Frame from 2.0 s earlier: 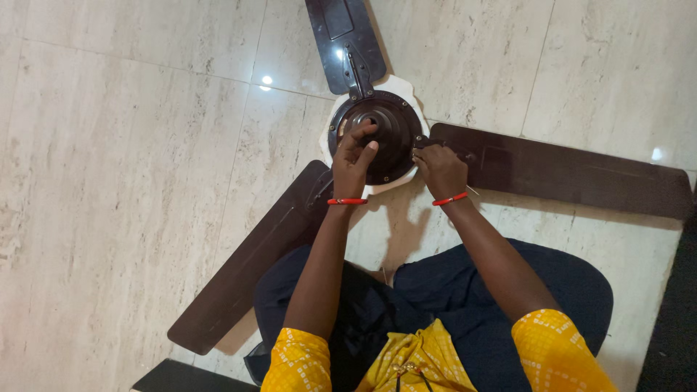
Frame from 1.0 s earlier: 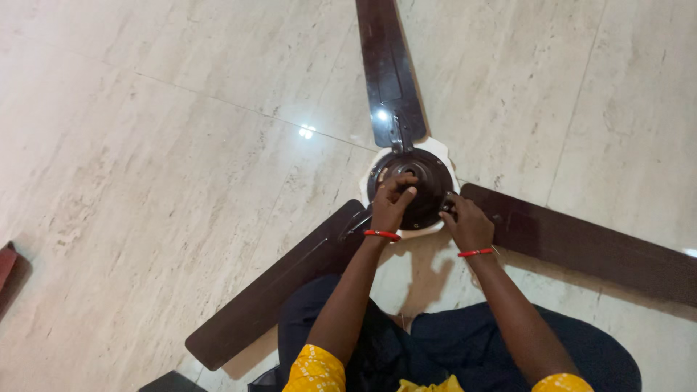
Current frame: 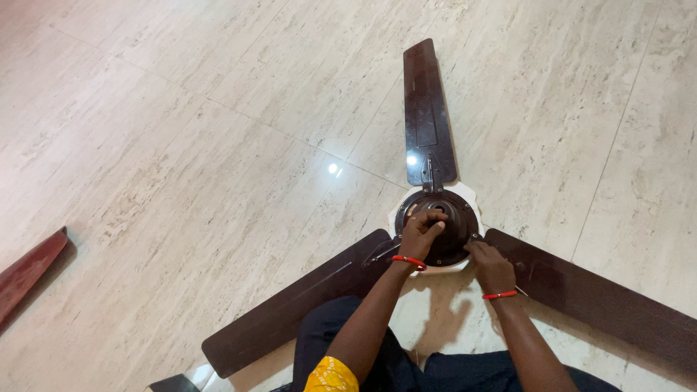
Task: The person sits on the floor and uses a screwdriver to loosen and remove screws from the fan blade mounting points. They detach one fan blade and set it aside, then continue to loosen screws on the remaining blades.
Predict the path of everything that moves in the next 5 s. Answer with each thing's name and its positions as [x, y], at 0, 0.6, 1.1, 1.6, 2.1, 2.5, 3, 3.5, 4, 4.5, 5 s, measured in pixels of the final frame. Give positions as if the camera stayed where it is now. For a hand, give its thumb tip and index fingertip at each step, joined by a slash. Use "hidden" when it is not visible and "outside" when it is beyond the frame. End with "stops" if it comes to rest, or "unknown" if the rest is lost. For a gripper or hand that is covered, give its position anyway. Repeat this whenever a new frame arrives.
yellow screwdriver: [519, 290] [518, 291] [518, 293] [517, 293] [517, 287] [517, 283] [517, 279] [518, 276] [531, 273] [530, 263] [510, 237]
right hand: [476, 254]/[467, 245] [464, 251]/[470, 242] [472, 249]/[472, 241] [467, 245]/[471, 241] [469, 246]/[469, 240] [463, 238]/[476, 239] [472, 243]/[472, 232] [464, 238]/[471, 239] [475, 234]/[474, 226] [473, 234]/[471, 230] [508, 233]/[512, 222]

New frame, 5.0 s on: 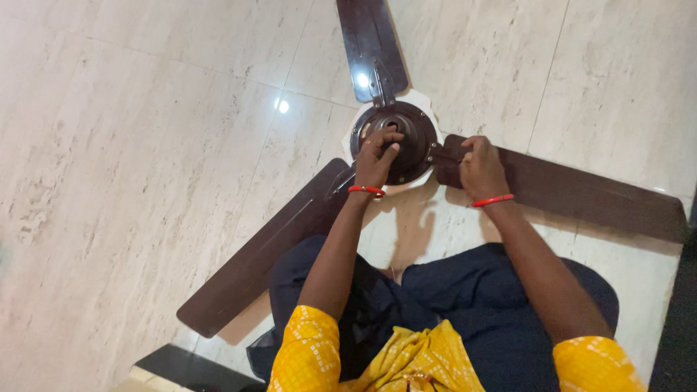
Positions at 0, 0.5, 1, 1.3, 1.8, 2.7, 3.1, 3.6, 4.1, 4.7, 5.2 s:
yellow screwdriver: [465, 159] [454, 166] [450, 163] [450, 165] [441, 163] [443, 168] [444, 162] [447, 166] [444, 163] [442, 163] [445, 169]
left hand: [395, 149]/[398, 139] [396, 153]/[399, 141] [398, 158]/[401, 146] [400, 159]/[402, 147] [401, 159]/[402, 146] [440, 181]/[441, 157] [442, 187]/[440, 155] [450, 197]/[446, 159] [447, 193]/[441, 156] [441, 193]/[437, 156] [448, 200]/[442, 160]
right hand: [463, 155]/[466, 142] [448, 166]/[454, 151] [444, 160]/[455, 157] [441, 163]/[451, 158] [438, 167]/[442, 150] [438, 169]/[451, 162] [447, 166]/[447, 150] [443, 167]/[455, 159] [451, 164]/[452, 149] [444, 166]/[446, 151] [434, 171]/[456, 168]

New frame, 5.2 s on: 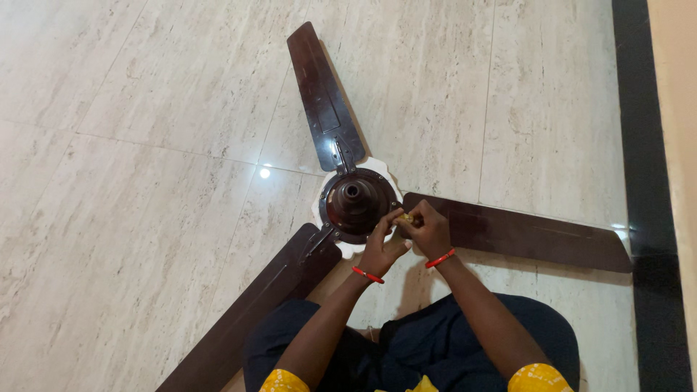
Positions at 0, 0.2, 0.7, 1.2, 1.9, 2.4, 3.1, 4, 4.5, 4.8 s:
left hand: [411, 245]/[401, 210] [412, 245]/[404, 214] [398, 234]/[402, 208] [395, 229]/[400, 210] [396, 234]/[403, 212] [395, 232]/[400, 209] [386, 229]/[402, 212] [380, 229]/[398, 212] stops
right hand: [396, 221]/[415, 216] [401, 217]/[411, 207] [405, 218]/[400, 202] [404, 216]/[400, 201] [400, 211]/[405, 204] [410, 216]/[395, 200] [401, 216]/[397, 202] [406, 218]/[394, 202] stops

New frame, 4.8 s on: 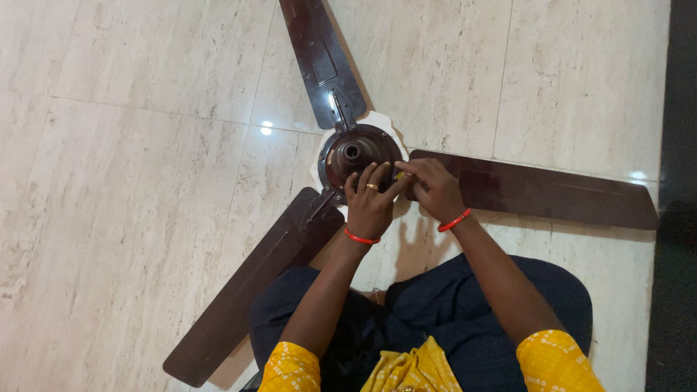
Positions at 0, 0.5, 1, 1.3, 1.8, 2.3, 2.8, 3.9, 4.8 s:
yellow screwdriver: [401, 175] [401, 176] [404, 179] [428, 175] [468, 171] [505, 166] [463, 169] [467, 156] [430, 180]
left hand: [387, 190]/[406, 176] [388, 191]/[407, 177] [378, 186]/[388, 166] [337, 173]/[337, 153] [343, 181]/[341, 166] [389, 201]/[390, 193] [399, 201]/[394, 191] [408, 219]/[413, 195] [408, 224]/[415, 195]
right hand: [415, 181]/[401, 163] [415, 178]/[405, 166] [408, 185]/[401, 171] [412, 188]/[416, 185] [401, 179]/[401, 176] [489, 174]/[485, 179] [458, 181]/[466, 185] [464, 169]/[477, 158] [423, 180]/[426, 174]

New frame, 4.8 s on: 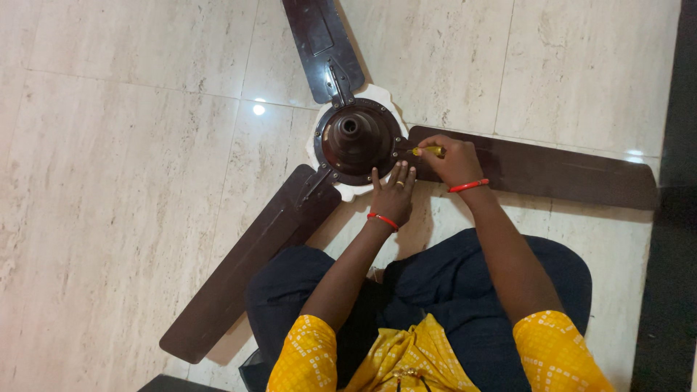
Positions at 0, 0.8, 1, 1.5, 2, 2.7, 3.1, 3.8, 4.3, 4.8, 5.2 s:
yellow screwdriver: [426, 150] [420, 150] [414, 151] [398, 157] [396, 147] [468, 145] hidden hidden [418, 159] [407, 159] [406, 159]
left hand: [404, 198]/[411, 168] [407, 200]/[412, 168] [412, 203]/[412, 167] [382, 156]/[381, 142] [393, 160]/[389, 142] [341, 187]/[314, 154] [322, 188]/[302, 158] [317, 203]/[292, 152] [337, 173]/[327, 156] [345, 157]/[344, 149] [354, 162]/[353, 153]
right hand: [418, 151]/[422, 145] [417, 152]/[430, 138] [411, 155]/[420, 138] [396, 158]/[392, 143] [391, 151]/[394, 137] [453, 139]/[466, 129] [444, 183]/[452, 166] [440, 183]/[433, 171] [424, 160]/[429, 147] [412, 163]/[414, 149] [412, 163]/[413, 148]

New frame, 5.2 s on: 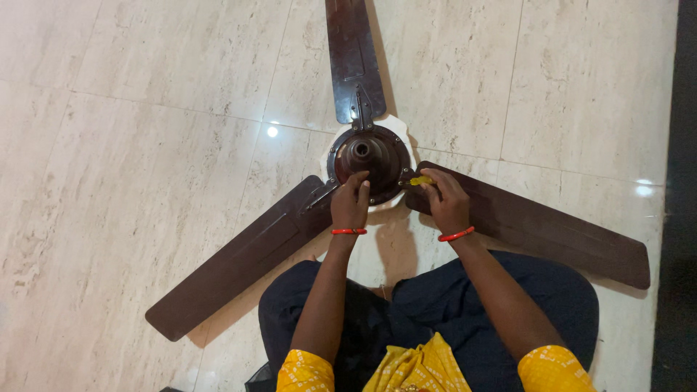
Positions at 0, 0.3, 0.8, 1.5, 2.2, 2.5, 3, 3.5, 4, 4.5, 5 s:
left hand: [367, 182]/[366, 173] [380, 187]/[379, 177] [389, 190]/[391, 179] [397, 200]/[403, 183] [388, 190]/[391, 170] [387, 188]/[385, 166] [376, 188]/[358, 155] [380, 189]/[362, 156] stops
right hand: [424, 184]/[426, 170] [422, 184]/[424, 166] [416, 179]/[419, 167] [411, 183]/[410, 171] [417, 177]/[418, 167] [422, 172]/[427, 160] [423, 173]/[425, 160] [424, 177]/[417, 158] [424, 178]/[419, 163] [415, 184]/[415, 170] [412, 182]/[415, 170]

